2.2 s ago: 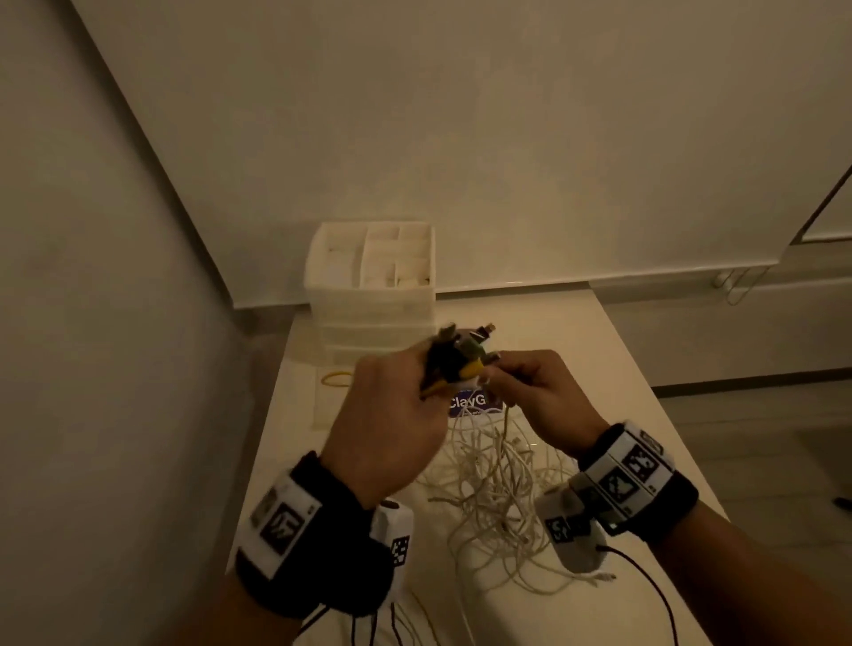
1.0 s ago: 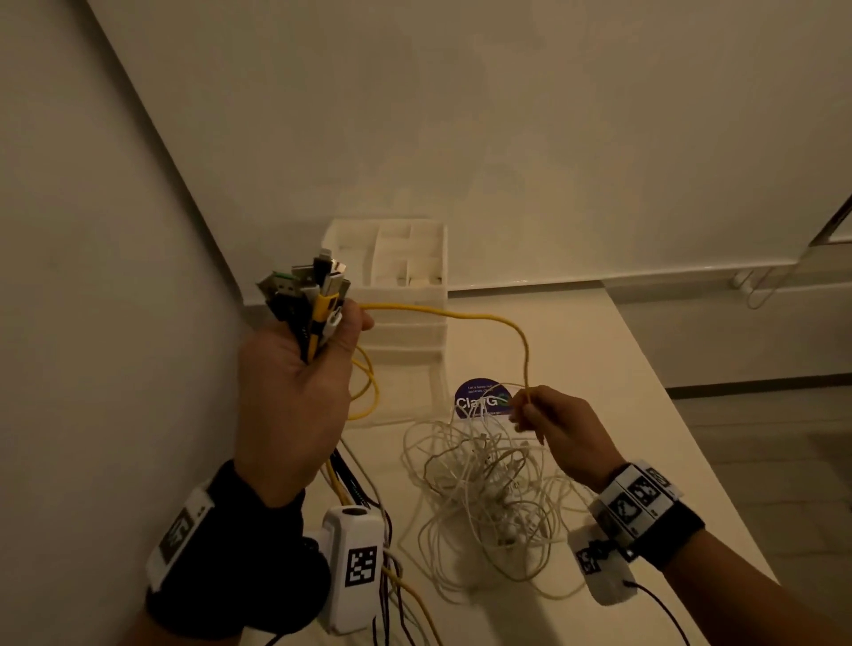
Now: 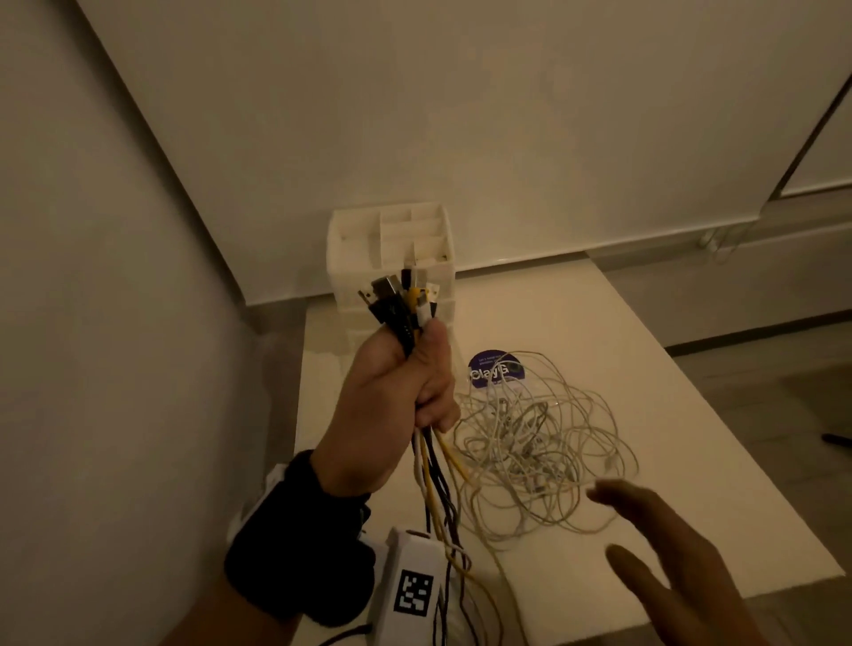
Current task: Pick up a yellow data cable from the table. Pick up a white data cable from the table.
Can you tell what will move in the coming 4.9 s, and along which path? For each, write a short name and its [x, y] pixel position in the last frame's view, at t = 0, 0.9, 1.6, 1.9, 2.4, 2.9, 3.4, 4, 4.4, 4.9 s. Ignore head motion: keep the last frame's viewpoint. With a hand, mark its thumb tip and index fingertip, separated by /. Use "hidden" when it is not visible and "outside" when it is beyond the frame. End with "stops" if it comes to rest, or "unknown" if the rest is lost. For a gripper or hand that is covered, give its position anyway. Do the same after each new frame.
bundle of black, yellow and white cables: [421, 406] [411, 388] [517, 418] [544, 408] [542, 392] [511, 373] [502, 371] [379, 296] [506, 326] [522, 322]
yellow data cable: [453, 466] [443, 443] [589, 504] [615, 482] [605, 451] hidden hidden hidden hidden hidden
white data cable: hidden hidden hidden hidden [622, 414] [597, 315] [518, 346] [473, 356] [555, 328] [566, 323]
left hand: [437, 323]/[430, 375] [406, 288]/[410, 338] [506, 308]/[487, 360] [527, 293]/[502, 341] [517, 285]/[511, 330] [499, 278]/[503, 326] [508, 293]/[516, 332] [337, 191]/[367, 234] [547, 312]/[556, 310] [561, 288]/[556, 321]
right hand: [598, 534]/[592, 476] [474, 565]/[478, 577] [614, 497]/[601, 492] [609, 469]/[596, 463] [620, 430]/[615, 425] [589, 267]/[607, 258] [508, 332]/[528, 322] [538, 402]/[547, 433] [553, 326]/[589, 363] [578, 318]/[574, 359]

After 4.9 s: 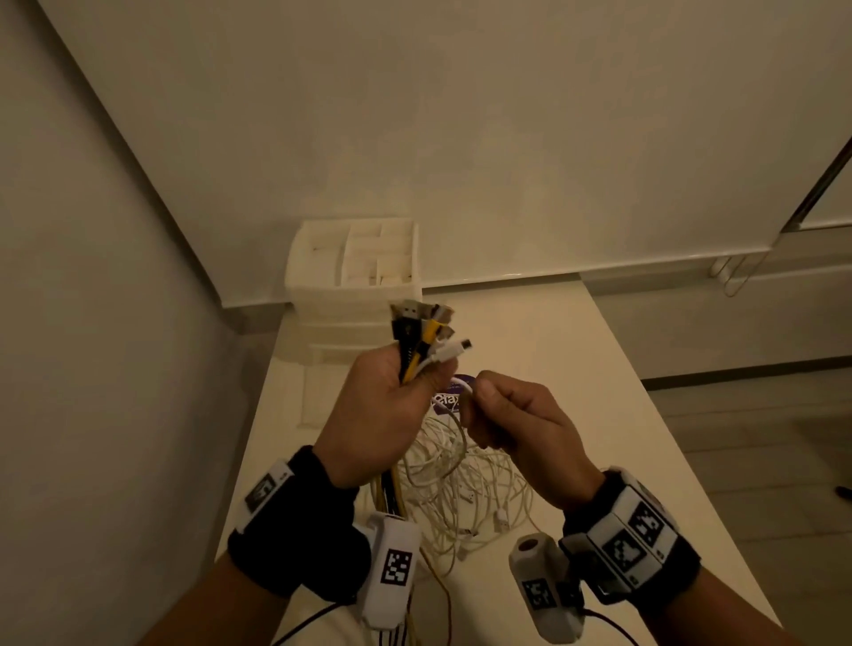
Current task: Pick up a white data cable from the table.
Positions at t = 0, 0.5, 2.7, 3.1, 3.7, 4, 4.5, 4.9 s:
bundle of black, yellow and white cables: [403, 386] [213, 395] hidden hidden [252, 493] [246, 455] [290, 462] [307, 485]
white data cable: [459, 389] [351, 366] hidden hidden hidden hidden hidden hidden
left hand: [452, 350]/[443, 388] [209, 283]/[231, 331] unknown
right hand: [479, 382]/[469, 427] [451, 431]/[470, 469] unknown

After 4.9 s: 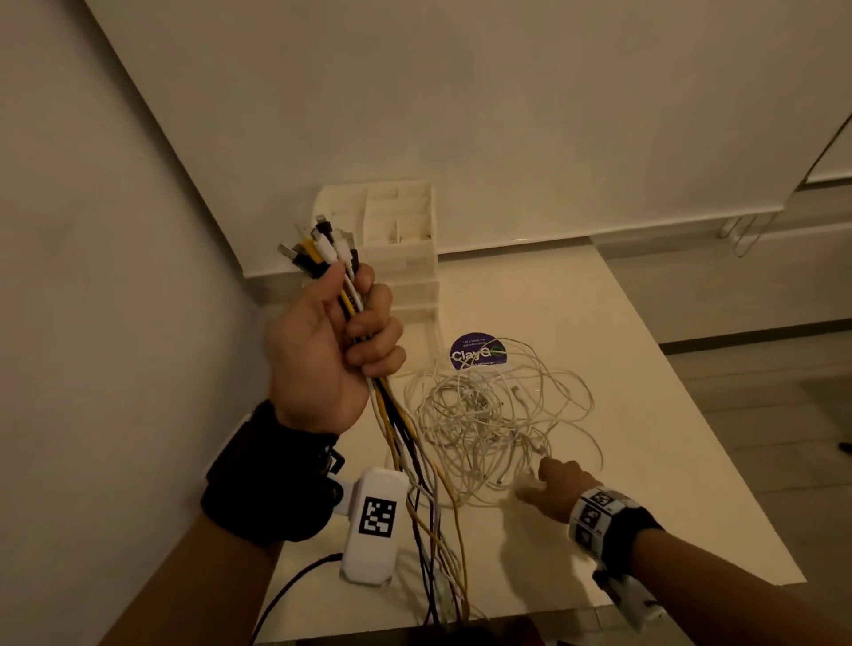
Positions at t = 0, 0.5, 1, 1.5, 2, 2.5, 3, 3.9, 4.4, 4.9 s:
bundle of black, yellow and white cables: [375, 380] [417, 358] [432, 341] [417, 332] [424, 344] [425, 352] [318, 286] [341, 279] [471, 304] [293, 257]
white data cable: hidden [537, 387] [515, 309] [449, 305] [452, 276] [445, 274] [418, 329] [450, 276] [496, 312] [419, 282]
left hand: [344, 267]/[365, 294] [397, 260]/[411, 294] [435, 246]/[438, 276] [436, 259]/[444, 289] [441, 271]/[472, 292] [433, 274]/[460, 287] [263, 172]/[300, 209] [345, 182]/[361, 217] [487, 307]/[497, 298] [301, 172]/[312, 206]
right hand: [519, 489]/[541, 478] [539, 384]/[543, 396] [502, 243]/[518, 256] [432, 286]/[439, 286] [431, 302]/[457, 285] [422, 311]/[449, 290] [496, 374]/[504, 401] [535, 342]/[557, 374] [500, 305]/[525, 342] [527, 357]/[536, 390]

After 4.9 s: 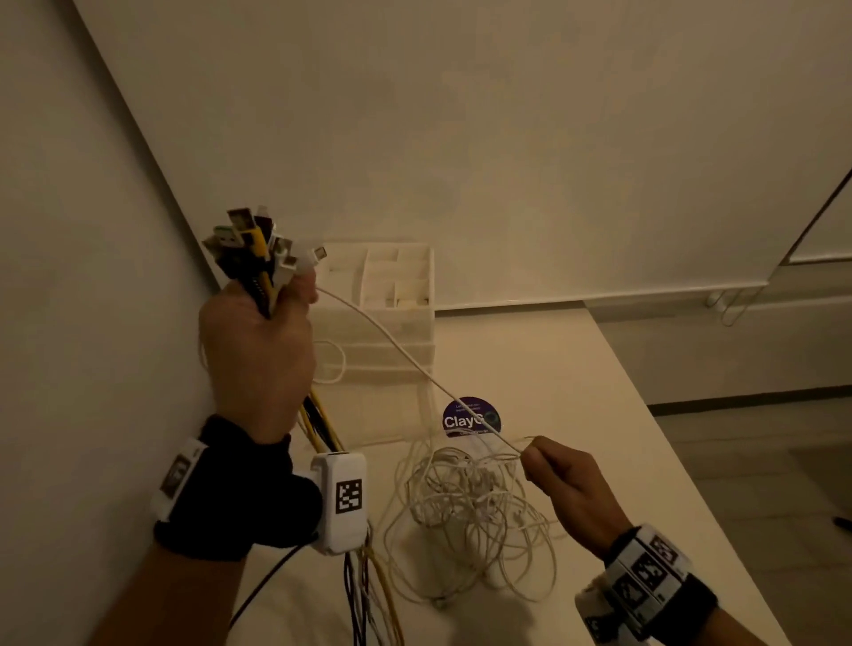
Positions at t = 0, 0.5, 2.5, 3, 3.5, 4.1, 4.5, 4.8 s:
bundle of black, yellow and white cables: [286, 346] [455, 390] hidden hidden hidden [52, 609] [238, 604] [274, 561]
white data cable: [419, 369] [496, 407] hidden hidden hidden outside outside hidden
left hand: [303, 261]/[312, 291] [476, 392]/[487, 388] unknown
right hand: [530, 449]/[538, 484] [500, 387]/[520, 435] unknown

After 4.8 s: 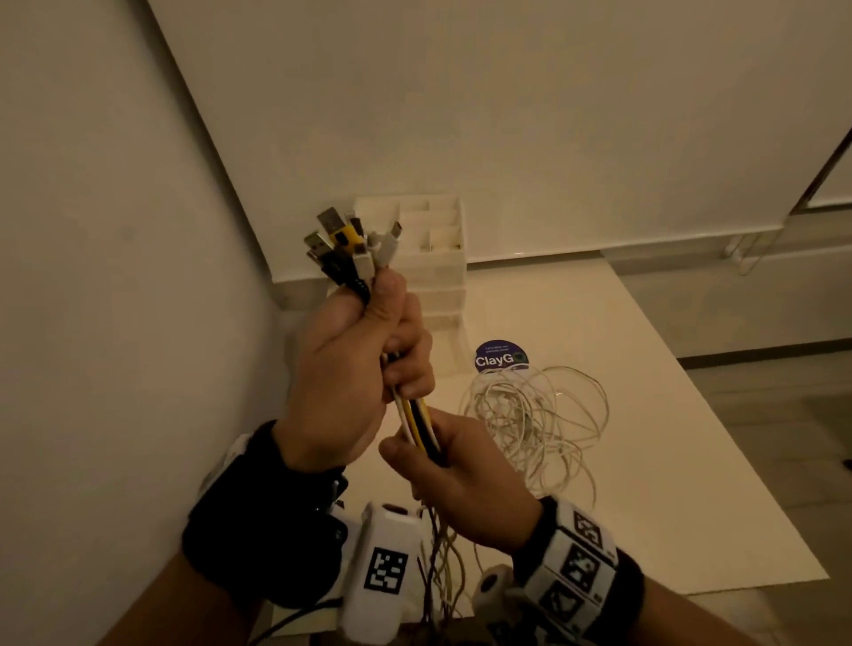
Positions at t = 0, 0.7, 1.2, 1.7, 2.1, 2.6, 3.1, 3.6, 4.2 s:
bundle of black, yellow and white cables: [402, 386] [405, 386] [482, 374] [487, 350] [463, 325] [478, 314] [374, 292] [488, 299] [350, 265]
white data cable: hidden hidden hidden hidden [588, 374] [492, 275] [445, 320] [525, 308] [476, 276]
left hand: [395, 271]/[396, 327] [420, 261]/[406, 305] [483, 271]/[462, 310] [490, 260]/[443, 312] [449, 242]/[459, 275] [504, 232]/[516, 252] [334, 192]/[363, 222] [525, 305]/[529, 296] [349, 177]/[363, 209]
right hand: [381, 434]/[409, 458] [457, 551]/[500, 569] [588, 452]/[575, 440] [551, 426]/[566, 424] [585, 355]/[585, 362] [486, 279]/[488, 279] [516, 376]/[505, 392] [526, 317]/[534, 347] [580, 342]/[587, 374]

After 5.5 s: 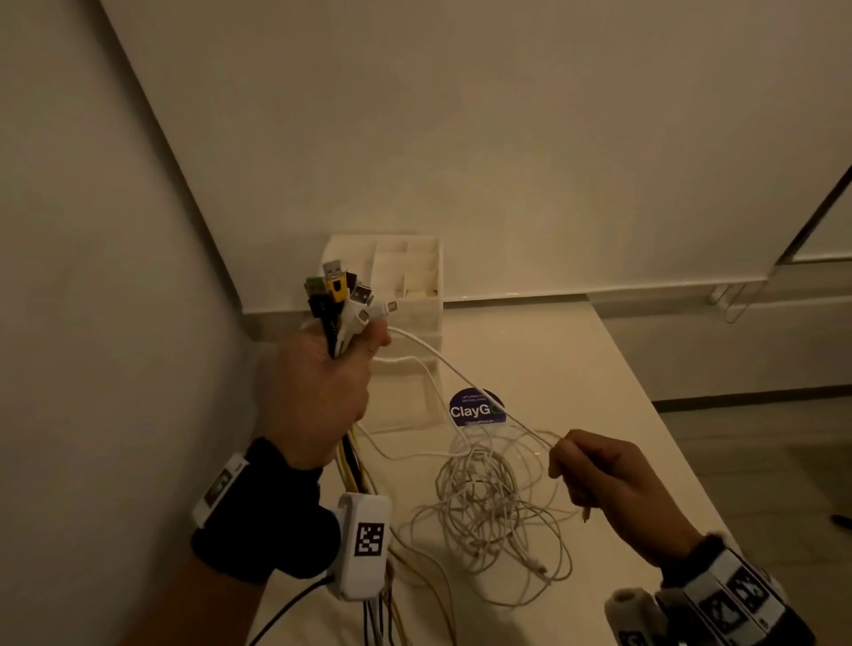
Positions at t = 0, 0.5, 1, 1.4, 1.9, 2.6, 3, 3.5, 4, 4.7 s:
bundle of black, yellow and white cables: [342, 393] [344, 430] [347, 472] [350, 511] [356, 462] [406, 494] [427, 472] [469, 439] [461, 432] [363, 388]
white data cable: hidden hidden hidden hidden hidden hidden hidden [587, 387] [474, 397] [450, 424]

